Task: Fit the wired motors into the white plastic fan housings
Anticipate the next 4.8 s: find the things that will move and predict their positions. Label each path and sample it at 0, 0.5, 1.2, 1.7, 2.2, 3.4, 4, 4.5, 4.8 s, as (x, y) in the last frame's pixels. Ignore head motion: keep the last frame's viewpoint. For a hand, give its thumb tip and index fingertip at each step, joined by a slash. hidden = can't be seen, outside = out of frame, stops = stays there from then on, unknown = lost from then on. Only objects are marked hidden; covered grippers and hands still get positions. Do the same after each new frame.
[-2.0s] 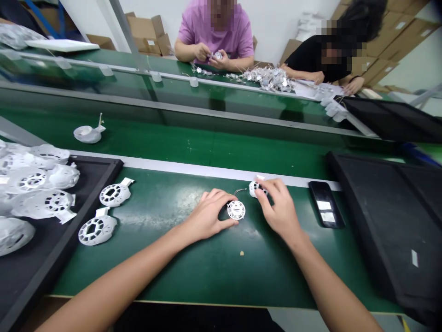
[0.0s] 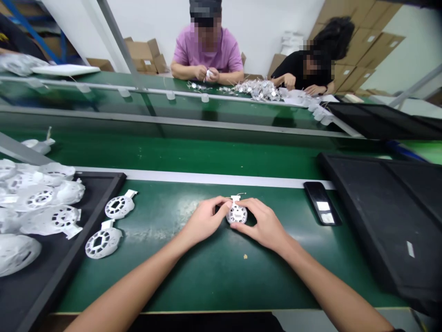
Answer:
white plastic fan housing: (237, 214) (237, 212) (164, 141) outside stops
round wired motor: (237, 215) (239, 215) (164, 141) outside stops
white plastic fan housing: (119, 207) (119, 207) (116, 207) (113, 207) (210, 218) (223, 222) stops
white plastic fan housing: hidden hidden hidden hidden hidden (53, 223) (124, 226) (110, 227) (110, 227)
left hand: (230, 205)/(235, 204) (238, 207)/(238, 199) (179, 146)/(173, 139) (123, 202)/(128, 184) (216, 223)/(217, 199) (30, 223)/(39, 218) (130, 251)/(138, 229) (39, 254)/(29, 229) outside
right hand: (233, 225)/(234, 205) (238, 217)/(234, 201) (244, 207)/(241, 189) (238, 216)/(233, 202) (227, 244)/(217, 221) (229, 232)/(225, 218) stops

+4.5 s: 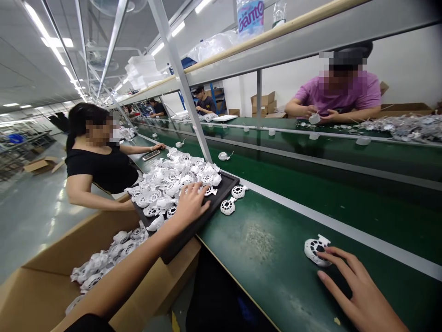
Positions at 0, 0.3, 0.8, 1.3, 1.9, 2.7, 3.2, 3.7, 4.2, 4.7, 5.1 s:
white plastic fan housing: (318, 251) (317, 251) (319, 252) (322, 251) (373, 262) (404, 247) (404, 247) (404, 247) (388, 249) (345, 240) (343, 239)
white plastic fan housing: hidden (192, 195) (193, 196) (217, 221) (211, 222) stops
round wired motor: hidden hidden (298, 175) (298, 175) (288, 165) (342, 248) (341, 247) (337, 245) (339, 245) stops
left hand: (209, 201)/(210, 188) (195, 193)/(198, 186) (199, 195)/(201, 183) (230, 221)/(222, 206) (294, 165)/(290, 159) (321, 260)/(342, 247) (337, 276)/(333, 250) (340, 274)/(336, 253) (327, 268)/(336, 231) (322, 268)/(335, 228) (323, 268)/(337, 236)
right hand: (322, 274)/(316, 255) (322, 274)/(316, 255) (323, 273)/(317, 258) (323, 269)/(320, 254) (354, 260)/(347, 248) (351, 256)/(344, 240) (335, 259)/(336, 251) (329, 254)/(325, 251) (387, 263)/(385, 245) (329, 265)/(333, 243) (324, 263)/(333, 248)

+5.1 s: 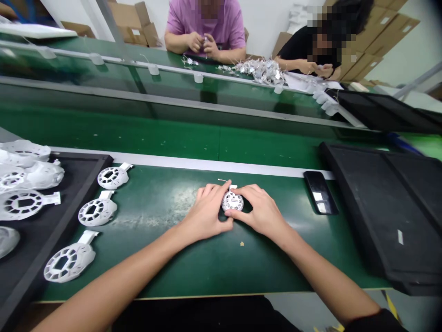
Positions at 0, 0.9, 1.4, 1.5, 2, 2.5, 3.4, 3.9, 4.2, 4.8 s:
white plastic fan housing: (233, 202) (292, 234) (143, 124) (87, 116) stops
white plastic fan housing: (113, 177) (113, 177) (113, 177) (113, 177) (169, 181) (232, 202) (260, 179) (257, 178) (257, 178) (256, 183)
round wired motor: (233, 203) (288, 233) (142, 123) (87, 116) stops
round wired motor: hidden hidden hidden hidden hidden (217, 144) (240, 212) (235, 208) stops
left hand: (229, 218)/(233, 184) (238, 192)/(233, 183) (168, 149)/(174, 137) (155, 154)/(157, 139) (179, 192)/(171, 181) (222, 142)/(222, 126) (233, 223)/(243, 202) (235, 218)/(236, 203) (236, 218)/(234, 201) (232, 216)/(229, 186)
right hand: (228, 215)/(232, 196) (243, 201)/(252, 171) (245, 197)/(244, 177) (243, 199)/(239, 182) (238, 207)/(230, 194) (234, 211)/(229, 199) (260, 185)/(257, 169) (234, 211)/(236, 203) (233, 210)/(231, 205) (252, 189)/(253, 176)

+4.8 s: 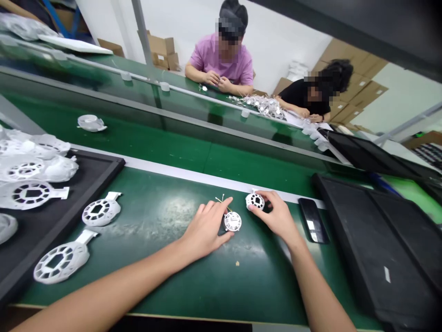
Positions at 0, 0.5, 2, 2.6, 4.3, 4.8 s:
white plastic fan housing: (256, 201) (231, 223) (191, 151) (101, 116) stops
round wired motor: (233, 221) (229, 224) (192, 152) (101, 116) stops
white plastic fan housing: hidden hidden hidden outside (70, 259) (70, 259)
left hand: (231, 230)/(232, 200) (226, 233)/(231, 197) (195, 164)/(197, 153) outside unknown
right hand: (252, 206)/(254, 194) (228, 230)/(231, 212) (246, 209)/(242, 195) (237, 215)/(233, 204) (242, 219)/(235, 210) (235, 237)/(228, 210)

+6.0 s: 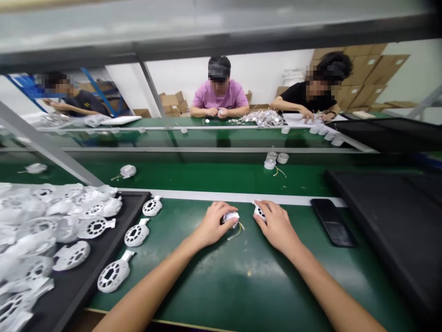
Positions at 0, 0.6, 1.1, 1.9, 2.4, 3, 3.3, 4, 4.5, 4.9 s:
round wired motor: (231, 219) (237, 227) (238, 229) (238, 230) (240, 231) (240, 226) (241, 225) (237, 233) (238, 234) (241, 233)
left hand: (236, 219)/(239, 210) (234, 235)/(240, 220) (237, 235)/(244, 220) (236, 229)/(236, 225) (238, 230)/(239, 226) (241, 235)/(241, 227) (243, 234)/(240, 216) (236, 241)/(243, 215) (236, 243)/(246, 226) (244, 244)/(244, 224)
right hand: (258, 214)/(255, 203) (245, 223)/(242, 224) (247, 223)/(243, 224) (238, 239)/(234, 214) (238, 238)/(236, 217) (242, 233)/(237, 211) (254, 217)/(243, 206) (247, 222)/(246, 228) (250, 220)/(245, 217) (239, 231)/(236, 229)

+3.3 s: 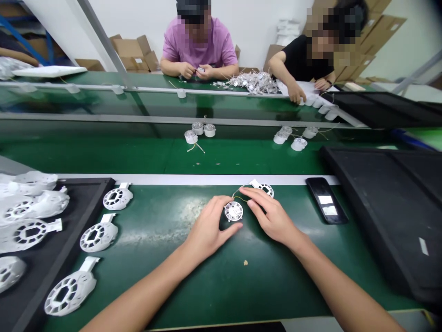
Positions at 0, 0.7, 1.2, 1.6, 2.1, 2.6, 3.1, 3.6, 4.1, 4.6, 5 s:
white plastic fan housing: (264, 191) (264, 191) (264, 191) (264, 191) (269, 192) (236, 217) (235, 217) (235, 217) (198, 153) (142, 137) (127, 143)
round wired motor: (233, 211) (229, 220) (230, 221) (233, 219) (235, 220) (238, 216) (237, 216) (235, 215) (199, 155) (142, 138) (127, 143)
bunch of wired motors: (294, 137) (294, 137) (294, 137) (294, 137) (294, 137) (294, 137) (294, 137) (294, 137) (294, 137) (294, 137) (184, 129)
left hand: (236, 223)/(234, 203) (229, 232)/(237, 202) (229, 235)/(241, 215) (239, 234)/(237, 211) (239, 234)/(238, 208) (232, 227)/(229, 191) (231, 229)/(231, 192) (232, 213)/(234, 205) (203, 149)/(202, 148) (156, 137)/(148, 129) (187, 128)/(182, 123)
right hand: (251, 205)/(237, 192) (241, 209)/(239, 215) (245, 207)/(239, 203) (233, 221)/(229, 219) (267, 194)/(267, 176) (231, 229)/(234, 204) (229, 229)/(233, 208) (227, 226)/(232, 208) (202, 152)/(195, 143) (183, 133)/(191, 117) (186, 142)/(190, 134)

